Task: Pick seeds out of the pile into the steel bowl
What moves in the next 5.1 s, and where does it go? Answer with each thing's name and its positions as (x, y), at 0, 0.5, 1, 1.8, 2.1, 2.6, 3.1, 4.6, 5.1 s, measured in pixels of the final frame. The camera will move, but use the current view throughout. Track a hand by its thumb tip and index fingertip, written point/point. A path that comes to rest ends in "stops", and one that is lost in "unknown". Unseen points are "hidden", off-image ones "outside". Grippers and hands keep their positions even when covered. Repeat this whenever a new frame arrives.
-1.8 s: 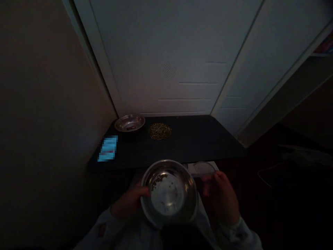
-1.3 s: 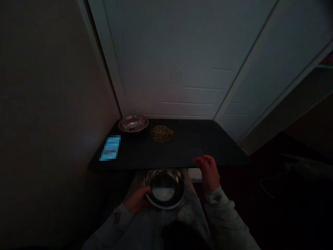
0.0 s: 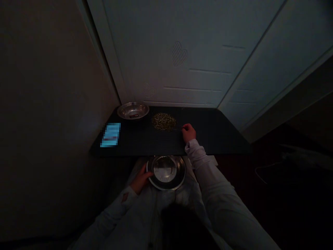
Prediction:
translucent plastic scraper: (176, 127) (177, 128) (174, 131) (169, 135) (169, 137) (168, 141) (170, 130) (169, 135) (164, 141)
right hand: (183, 129)/(183, 128) (184, 130)/(184, 129) (180, 133)/(180, 132) (176, 136)/(175, 134) (176, 139)/(175, 138) (177, 143)/(175, 141) (177, 133)/(176, 130) (176, 136)/(175, 134) (174, 141)/(172, 139)

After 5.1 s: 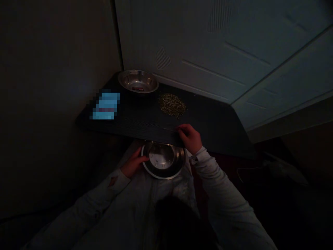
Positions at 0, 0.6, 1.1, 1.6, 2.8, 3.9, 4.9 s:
round steel bowl: (163, 159) (162, 158) (163, 159) (163, 159) (156, 159) stops
translucent plastic scraper: (170, 128) (187, 127) (173, 129) (193, 138) (176, 130) (170, 122) (163, 130)
left hand: (149, 157)/(149, 146) (150, 157)/(149, 145) (150, 157)/(149, 146) (150, 157)/(150, 145) (143, 154)/(144, 143) stops
right hand: (181, 130)/(180, 127) (193, 131)/(194, 130) (180, 132)/(182, 132) (200, 143)/(200, 141) (185, 133)/(184, 132) (179, 124)/(177, 121) (171, 135)/(169, 133)

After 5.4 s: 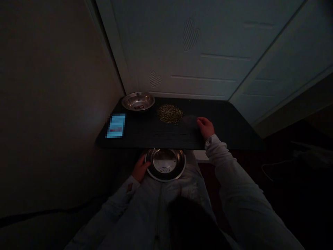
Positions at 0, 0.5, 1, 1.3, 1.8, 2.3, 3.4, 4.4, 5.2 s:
translucent plastic scraper: (190, 121) (187, 123) (185, 128) (184, 127) (172, 130) (175, 129) (172, 138) (170, 139) (177, 136)
right hand: (197, 120)/(196, 119) (194, 123)/(193, 122) (192, 128)/(190, 127) (191, 127)/(190, 127) (179, 129)/(178, 128) (182, 129)/(181, 128) (181, 138)/(179, 136) (179, 139)/(177, 137) (184, 135)/(183, 134)

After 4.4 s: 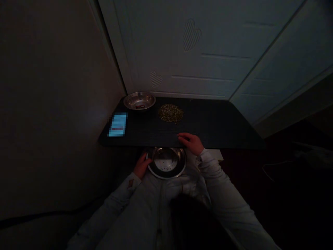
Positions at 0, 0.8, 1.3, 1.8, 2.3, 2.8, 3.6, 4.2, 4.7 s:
translucent plastic scraper: (171, 138) (177, 135) (173, 134) (190, 134) (190, 138) (193, 139) (181, 138) (182, 140) (184, 136)
left hand: (152, 159)/(153, 151) (152, 159)/(153, 151) (154, 159)/(155, 151) (156, 159)/(157, 152) (160, 161)/(161, 153) stops
right hand: (179, 138)/(177, 136) (184, 134)/(183, 133) (181, 134)/(179, 133) (197, 131)/(196, 132) (197, 135)/(196, 136) (198, 135)/(197, 136) (188, 137)/(187, 137) (188, 138)/(186, 138) (192, 135)/(190, 134)

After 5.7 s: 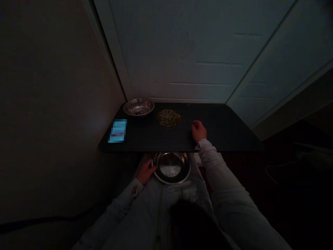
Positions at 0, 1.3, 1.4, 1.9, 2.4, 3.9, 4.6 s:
translucent plastic scraper: (187, 126) (183, 128) (182, 128) (182, 127) (182, 127) (174, 135) (171, 139)
right hand: (192, 125)/(192, 122) (189, 128)/(188, 125) (189, 128)/(188, 125) (189, 127)/(188, 125) (188, 128)/(188, 125) (181, 136)/(180, 134) (178, 141)/(177, 139)

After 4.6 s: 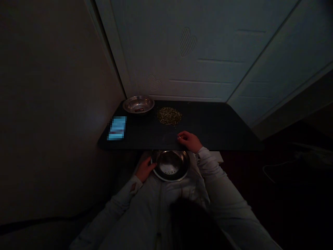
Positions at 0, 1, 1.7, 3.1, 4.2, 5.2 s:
translucent plastic scraper: (171, 138) (187, 140) (184, 141) (169, 139) (170, 142) (179, 123)
right hand: (178, 139)/(177, 137) (194, 138)/(194, 137) (193, 140)/(193, 140) (176, 138)/(174, 137) (177, 142)/(176, 140) (184, 120)/(184, 121)

